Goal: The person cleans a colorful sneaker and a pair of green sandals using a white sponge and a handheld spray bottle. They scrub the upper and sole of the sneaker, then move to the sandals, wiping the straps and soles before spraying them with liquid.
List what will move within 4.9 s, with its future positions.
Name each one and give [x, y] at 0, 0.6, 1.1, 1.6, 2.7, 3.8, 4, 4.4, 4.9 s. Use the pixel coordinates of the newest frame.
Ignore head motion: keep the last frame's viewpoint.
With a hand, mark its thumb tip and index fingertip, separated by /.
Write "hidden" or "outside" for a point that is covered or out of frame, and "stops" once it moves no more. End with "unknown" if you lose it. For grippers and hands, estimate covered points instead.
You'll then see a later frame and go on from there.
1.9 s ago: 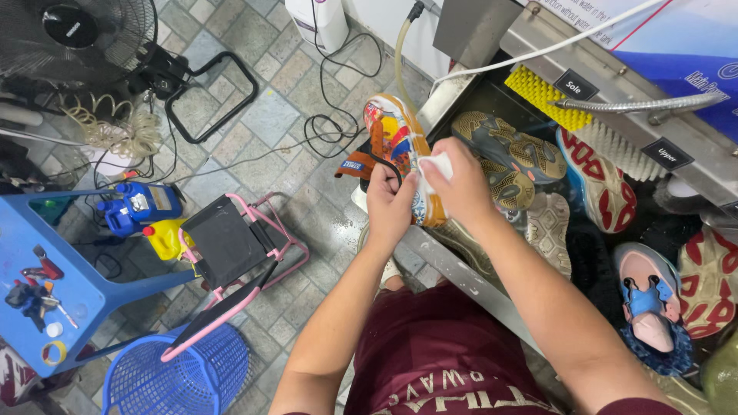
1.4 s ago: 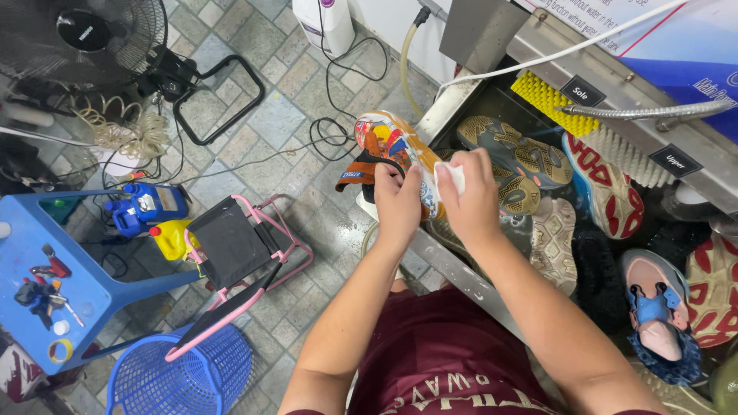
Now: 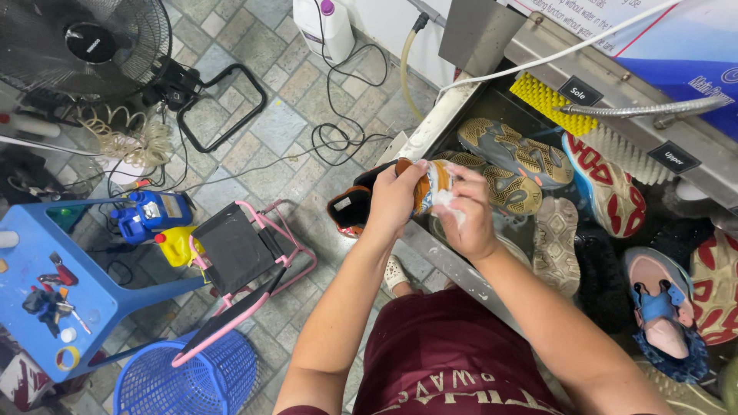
colorful orange sneaker: [392, 196] [396, 201] [394, 202] [387, 192] [383, 177] [399, 184] [395, 160] [400, 204] [392, 204]
white sponge: [445, 203] [448, 161] [454, 172] [451, 176] [487, 175] [455, 172] [483, 165] [436, 213] [429, 219]
left hand: [421, 162]/[427, 173] [428, 177]/[429, 191] [423, 180]/[428, 191] [417, 184]/[421, 187] [393, 141]/[382, 155] [410, 142]/[399, 148] [415, 207]/[396, 196] [382, 275]/[392, 260] [403, 239]/[396, 229]
right hand: [433, 206]/[453, 200] [436, 157]/[449, 153] [445, 157]/[453, 158] [456, 157]/[456, 155] [473, 177]/[489, 165] [458, 172]/[471, 156] [497, 153]/[490, 147] [439, 204]/[435, 198] [419, 217]/[427, 202]

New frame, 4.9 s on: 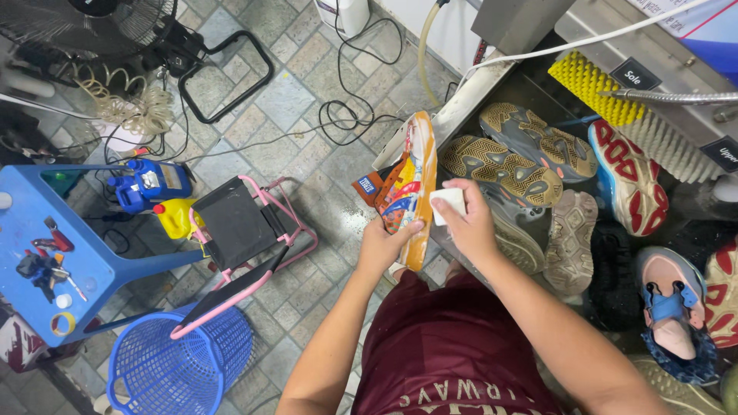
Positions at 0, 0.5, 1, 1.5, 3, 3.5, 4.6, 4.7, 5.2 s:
white sponge: [447, 205] [433, 184] [442, 122] [442, 132] [444, 179] stops
left hand: [419, 224]/[410, 214] [416, 224]/[408, 215] [423, 225]/[414, 220] [418, 224]/[408, 217] [432, 196]/[402, 146] stops
right hand: [437, 203]/[446, 188] [422, 177]/[433, 167] [430, 114]/[440, 111] [434, 122]/[439, 121] [435, 171]/[439, 166] [435, 171]/[438, 167] [437, 169]/[439, 163] [436, 173]/[438, 167] [433, 179]/[436, 172]

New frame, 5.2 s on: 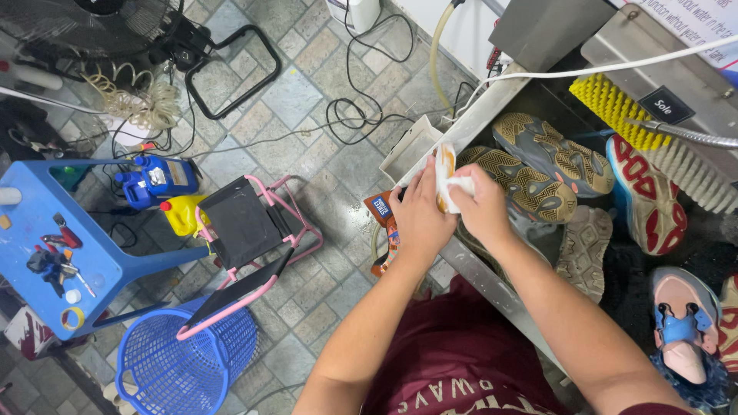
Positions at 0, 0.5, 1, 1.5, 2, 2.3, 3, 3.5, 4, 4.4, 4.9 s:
colorful orange sneaker: [417, 205] [416, 205] [418, 205] [418, 199] [409, 183] [428, 186] [420, 164] [424, 164] stops
white sponge: [459, 191] [471, 207] [487, 163] [486, 132] [497, 161] [487, 166] [487, 186] [491, 199] [492, 183] [489, 172] [493, 179]
left hand: [449, 207]/[427, 156] [453, 210]/[428, 157] [452, 214]/[429, 157] [452, 213]/[465, 166] [440, 207]/[461, 176] [448, 214]/[473, 200] [457, 205]/[450, 174] [453, 206]/[466, 177] [456, 208]/[469, 187] [460, 209]/[469, 189] [464, 211]/[473, 187]
right hand: [453, 190]/[456, 183] [465, 213]/[445, 182] [478, 161]/[482, 136] [488, 120]/[487, 118] [493, 153]/[499, 149] [486, 156]/[479, 159] [490, 174]/[489, 165] [490, 193]/[502, 184] [494, 171]/[496, 169] stops

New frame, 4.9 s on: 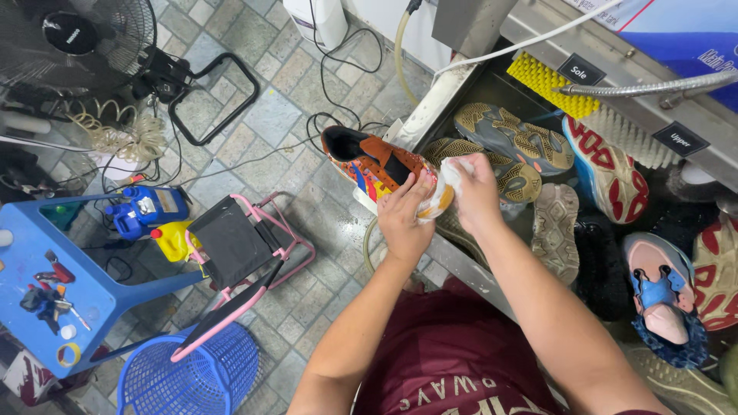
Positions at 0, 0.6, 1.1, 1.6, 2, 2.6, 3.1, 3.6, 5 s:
colorful orange sneaker: [385, 168] [374, 172] [373, 175] [375, 174] [382, 188] [479, 180] [525, 195] [484, 196] [464, 222]
white sponge: [454, 172] [448, 194] [447, 194] [447, 201] [449, 185] [512, 217] [539, 245] [527, 277] [555, 339]
left hand: [429, 205]/[431, 180] [437, 208]/[426, 169] [433, 206]/[424, 170] [432, 212]/[429, 173] [428, 223]/[418, 199] [465, 262]/[476, 232] [476, 237]/[436, 166] [392, 140]/[412, 131] [438, 170]/[459, 177]
right hand: [451, 159]/[456, 159] [446, 194]/[451, 177] [446, 195]/[449, 184] [449, 202]/[451, 193] [449, 179]/[450, 170] [532, 164]/[471, 160] [549, 218]/[541, 211] [532, 251]/[547, 231] [531, 327]/[542, 315]

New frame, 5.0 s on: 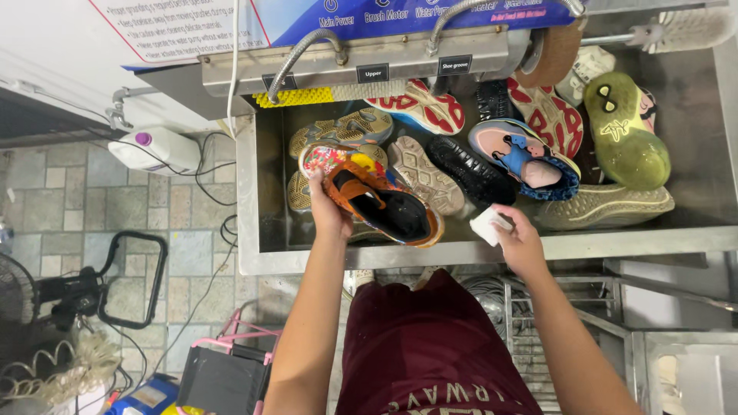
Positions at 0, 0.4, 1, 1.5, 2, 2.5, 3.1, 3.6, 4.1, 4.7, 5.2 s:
colorful orange sneaker: [371, 193] [353, 195] [439, 200] [416, 167] [405, 150] [404, 151] [408, 164] [404, 180] [396, 188] [473, 201] [456, 211]
white sponge: [490, 225] [451, 196] [482, 190] stops
olive-beige knit sneaker: [371, 234] [371, 234] [371, 234] [371, 234] [371, 234] [371, 234] [371, 234] [371, 234] [371, 234] [384, 204] [370, 204]
left hand: [317, 172]/[341, 164] [302, 180]/[319, 172] [423, 103]/[414, 83] outside [415, 162]/[409, 163] [398, 138]/[399, 132] [399, 171]/[400, 147] [389, 177]/[399, 160] [395, 148]/[398, 136] [381, 222]/[384, 196] [351, 216]/[357, 205]
right hand: [491, 227]/[492, 211] [439, 208]/[446, 194] [449, 224]/[462, 185] [430, 196]/[443, 160] [403, 177]/[429, 153] [409, 148]/[416, 129] [405, 202]/[428, 161] [402, 198]/[415, 166] [406, 158]/[410, 146] [450, 215]/[454, 175] [437, 201]/[439, 181]

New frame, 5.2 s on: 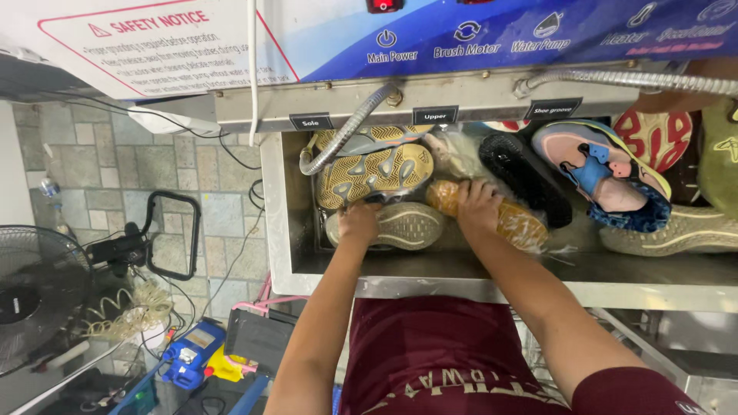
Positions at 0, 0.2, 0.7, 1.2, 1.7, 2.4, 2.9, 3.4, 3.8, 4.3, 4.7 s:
colorful orange sneaker: [489, 213] [489, 213] [484, 182] [430, 205] [427, 198] [452, 186] [418, 165] [431, 177] [456, 203] [463, 198] [448, 194]
olive-beige knit sneaker: [390, 226] [390, 231] [386, 225] [339, 233] stops
left hand: [372, 221]/[379, 208] [376, 222]/[378, 205] [379, 216]/[381, 195] [431, 166]/[432, 151] [424, 180]/[427, 145] [440, 228]/[437, 205] [405, 168]/[400, 140] [419, 223]/[419, 210] [416, 207]/[413, 213] [411, 192]/[412, 188] [399, 189]/[393, 177]
right hand: [467, 201]/[470, 179] [458, 217]/[472, 180] [474, 187]/[507, 151] [448, 166]/[454, 151] [440, 175]/[449, 147] [467, 186]/[452, 177] [446, 140]/[419, 139] [460, 183]/[429, 166] [485, 236]/[452, 207] [498, 227]/[465, 197] [473, 212]/[448, 197]

